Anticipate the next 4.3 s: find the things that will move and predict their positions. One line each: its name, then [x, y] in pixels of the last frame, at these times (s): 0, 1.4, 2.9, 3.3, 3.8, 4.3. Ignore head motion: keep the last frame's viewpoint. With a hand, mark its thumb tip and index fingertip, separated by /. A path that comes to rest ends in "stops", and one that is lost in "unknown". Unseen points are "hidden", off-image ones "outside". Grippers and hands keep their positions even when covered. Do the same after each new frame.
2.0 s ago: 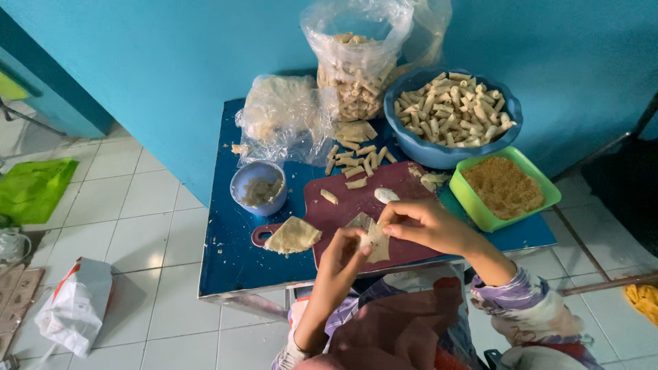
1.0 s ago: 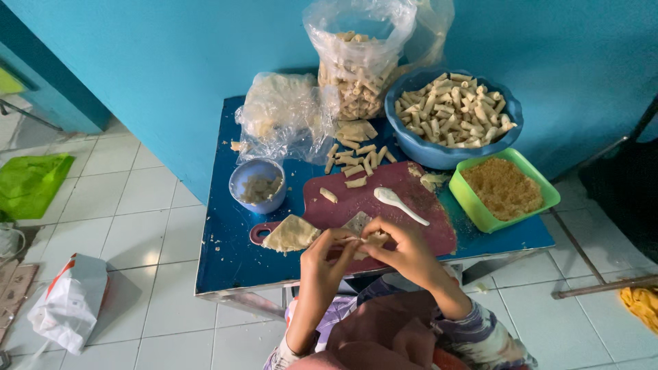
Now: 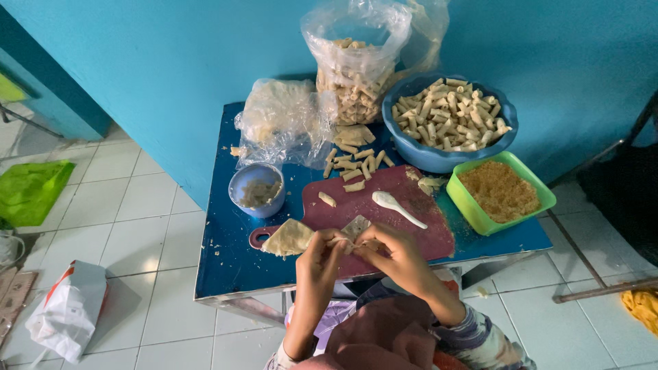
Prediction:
torn pastry wrapper scrap: [344, 243] [440, 215] stops
left hand: [342, 245]/[342, 239] [350, 231]/[344, 229] [346, 231]/[337, 230] [338, 229]/[336, 220] [370, 254]/[366, 234] [382, 258]/[379, 234]
right hand: [356, 253]/[357, 244] [366, 232]/[366, 217] [369, 240]/[374, 233] [389, 225]/[390, 217] [488, 207]/[483, 196] [481, 201]/[482, 195]

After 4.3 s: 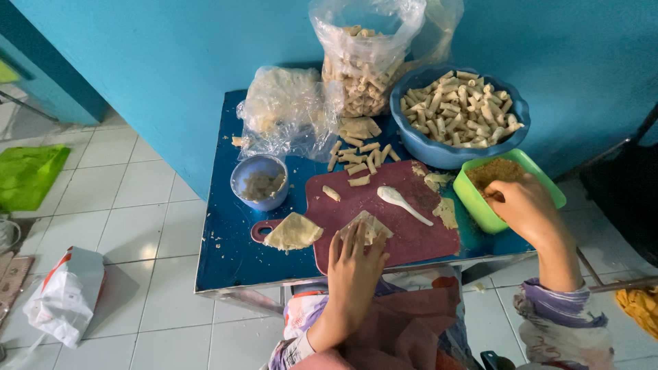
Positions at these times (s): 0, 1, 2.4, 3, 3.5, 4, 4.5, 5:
left hand: [384, 254]/[382, 230] [357, 244]/[358, 214] [343, 238]/[335, 234] [355, 232]/[351, 229] [365, 236]/[364, 230] [363, 235]/[354, 229] [355, 244]/[354, 235] [358, 227]/[354, 224]
right hand: [485, 198]/[486, 192] [504, 187]/[505, 184] [367, 225]/[369, 222] [379, 221]/[384, 216] [379, 229]/[386, 222] [372, 228]/[369, 221] [370, 250]/[368, 236] [367, 229]/[368, 224]

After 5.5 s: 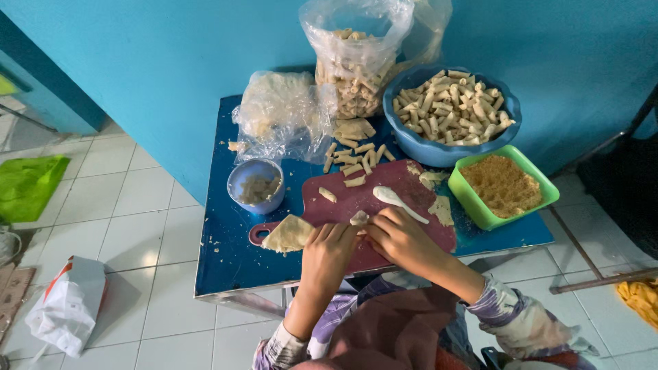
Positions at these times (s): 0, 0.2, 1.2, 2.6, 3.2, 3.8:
thin pastry wrapper: hidden hidden hidden [288, 231] [307, 232] [296, 227]
left hand: [359, 240]/[356, 232] [356, 231]/[353, 225] [356, 223]/[355, 188] [389, 168]/[392, 149] [302, 230]/[303, 215] [304, 228]/[298, 228]
right hand: [371, 241]/[364, 228] [368, 234]/[363, 221] [371, 224]/[360, 199] [301, 257]/[280, 245] [326, 210]/[318, 197] [332, 235]/[320, 228]

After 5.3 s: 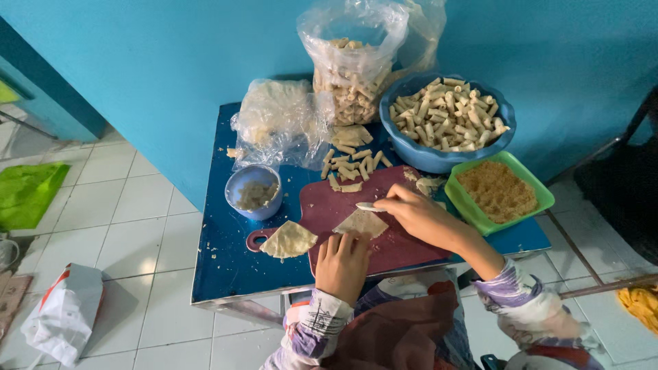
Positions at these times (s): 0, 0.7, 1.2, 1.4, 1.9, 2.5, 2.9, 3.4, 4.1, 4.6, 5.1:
white plastic spoon: [371, 207] [372, 208] [387, 188] stops
left hand: [368, 253]/[367, 234] [369, 255]/[369, 234] [373, 253]/[373, 237] [355, 240]/[352, 227] [345, 229]/[337, 227] [348, 233]/[340, 221] [356, 236]/[340, 218] [359, 235]/[339, 223] [359, 229]/[357, 225] [361, 232]/[358, 221] [358, 244]/[353, 231]
right hand: [393, 212]/[379, 205] [388, 220]/[371, 208] [398, 210]/[394, 206] [408, 217]/[402, 211] [488, 198]/[504, 199] [491, 186]/[488, 186] [398, 200]/[405, 204] [369, 229]/[369, 222] [383, 225]/[390, 216] [375, 220]/[376, 213] [372, 243]/[363, 231]

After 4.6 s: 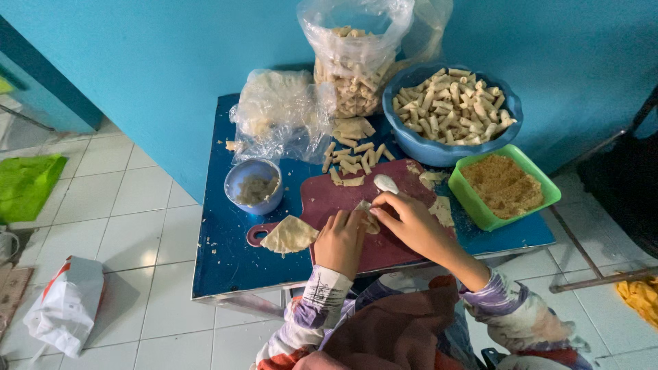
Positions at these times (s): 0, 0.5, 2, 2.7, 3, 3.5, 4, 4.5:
thin pastry wrapper: [366, 217] [363, 215] [363, 207] [357, 204] [355, 202] [361, 209] hidden hidden
thin pastry wrapper: hidden hidden hidden hidden hidden [309, 232] [292, 224] [273, 227]
left hand: [363, 226]/[359, 215] [360, 239]/[355, 225] [357, 220]/[357, 211] [356, 216]/[355, 191] [340, 212]/[339, 187] [302, 234]/[302, 219] [307, 227]/[305, 231] [256, 227]/[254, 224]
right hand: [377, 214]/[378, 207] [374, 237]/[364, 226] [373, 220]/[370, 211] [377, 217]/[365, 194] [368, 213]/[361, 189] [367, 210]/[370, 203] [342, 223]/[330, 207] [331, 238]/[308, 232]

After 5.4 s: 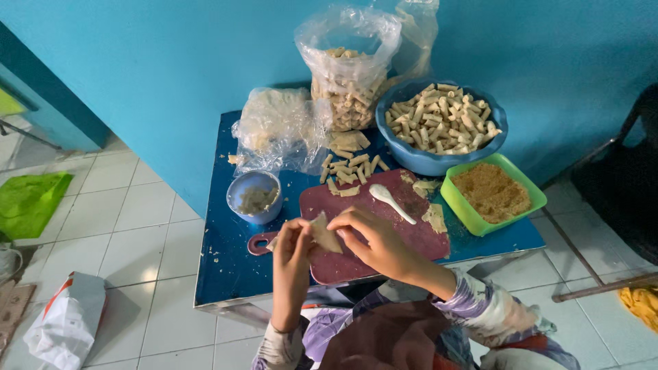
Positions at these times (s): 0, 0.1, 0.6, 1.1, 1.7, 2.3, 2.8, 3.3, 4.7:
white plastic spoon: [387, 198] [387, 198] [387, 198] [387, 198] [387, 194] [371, 203] [370, 215] [366, 211] [375, 198]
thin pastry wrapper: [325, 233] [337, 232] [352, 233] [363, 213] [362, 224] [369, 229] [370, 234] [374, 232] [369, 229]
thin pastry wrapper: hidden hidden [342, 229] [271, 225] [298, 234] stops
left hand: [307, 226]/[312, 225] [323, 231]/[324, 224] [329, 235]/[320, 222] [249, 232]/[243, 221] [340, 243]/[338, 226] [363, 254]/[371, 240] [357, 255]/[367, 240] [359, 249]/[360, 220] [362, 254]/[366, 245]
right hand: [341, 234]/[335, 227] [345, 234]/[341, 226] [364, 218]/[366, 217] [375, 201]/[373, 205] [395, 207]/[401, 193] [392, 217]/[378, 209] [393, 224]/[370, 220] [381, 222]/[367, 215] [389, 214]/[377, 202]

